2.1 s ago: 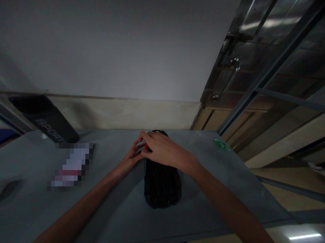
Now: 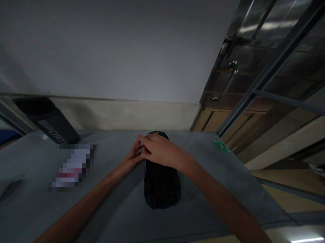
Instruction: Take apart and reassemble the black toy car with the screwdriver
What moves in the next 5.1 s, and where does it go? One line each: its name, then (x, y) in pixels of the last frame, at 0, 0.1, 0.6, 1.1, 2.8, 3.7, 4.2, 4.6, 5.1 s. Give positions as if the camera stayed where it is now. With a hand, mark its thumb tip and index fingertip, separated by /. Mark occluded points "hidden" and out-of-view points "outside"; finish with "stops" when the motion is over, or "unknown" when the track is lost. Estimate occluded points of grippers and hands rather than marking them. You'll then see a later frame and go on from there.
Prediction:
small red-handled screwdriver: (146, 148) (144, 146) (146, 148) hidden (180, 158) (179, 163) stops
right hand: (141, 148)/(138, 146) (140, 146)/(139, 144) (142, 148)/(139, 145) (143, 148)/(139, 144) (179, 152)/(175, 151) (171, 141)/(168, 143) (171, 148)/(170, 141) (170, 149)/(170, 140) (169, 147)/(169, 140)

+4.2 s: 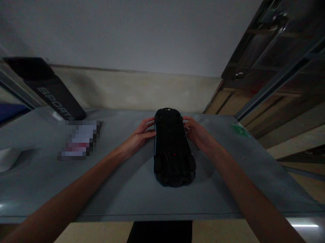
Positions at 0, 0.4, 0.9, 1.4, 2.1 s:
right hand: (183, 127)/(182, 120) (183, 127)/(181, 118) (181, 125)/(181, 118) (182, 125)/(181, 117) (158, 105)/(164, 109)

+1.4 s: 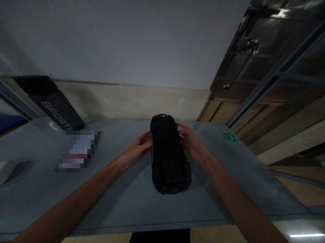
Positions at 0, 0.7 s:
right hand: (177, 133)/(176, 126) (154, 116)/(160, 119)

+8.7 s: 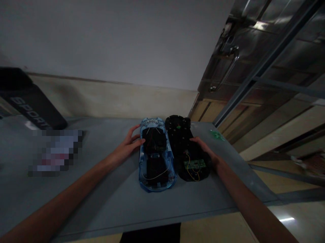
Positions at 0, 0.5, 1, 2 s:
left hand: (147, 138)/(141, 126) (149, 141)/(150, 136) stops

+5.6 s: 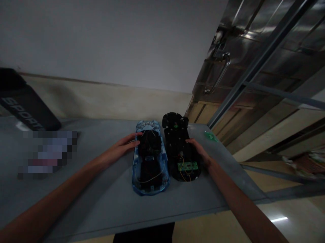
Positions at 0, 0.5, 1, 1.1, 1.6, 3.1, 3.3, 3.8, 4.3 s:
black toy car chassis: (180, 146) (188, 145) (163, 144) (157, 146) (153, 157) stops
blue toy car body shell: (150, 157) (150, 157) (149, 158) (147, 158) (146, 165) hidden hidden hidden hidden
left hand: (142, 140)/(145, 133) (141, 140)/(136, 125) (140, 139)/(135, 125) (140, 139)/(137, 127) (140, 141)/(140, 129) stops
right hand: (182, 141)/(180, 145) (193, 133)/(177, 135) (161, 126)/(164, 123) (148, 132)/(160, 121) (135, 142)/(148, 133) (164, 142)/(165, 145) (162, 142)/(163, 145) (160, 145)/(162, 144) (159, 144)/(161, 143)

